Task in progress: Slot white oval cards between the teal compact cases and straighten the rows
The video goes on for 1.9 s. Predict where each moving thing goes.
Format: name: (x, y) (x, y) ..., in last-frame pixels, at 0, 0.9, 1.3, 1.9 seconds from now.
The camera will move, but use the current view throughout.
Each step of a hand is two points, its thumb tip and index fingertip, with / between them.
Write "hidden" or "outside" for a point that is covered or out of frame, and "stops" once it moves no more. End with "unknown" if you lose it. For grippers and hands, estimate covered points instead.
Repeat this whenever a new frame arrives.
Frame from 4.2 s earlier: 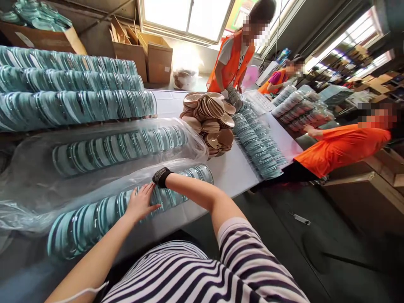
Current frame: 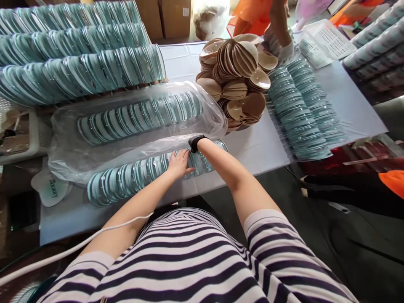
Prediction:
left hand: (195, 167)/(189, 151) (196, 166)/(189, 151) (204, 164)/(199, 147) (208, 162)/(203, 148)

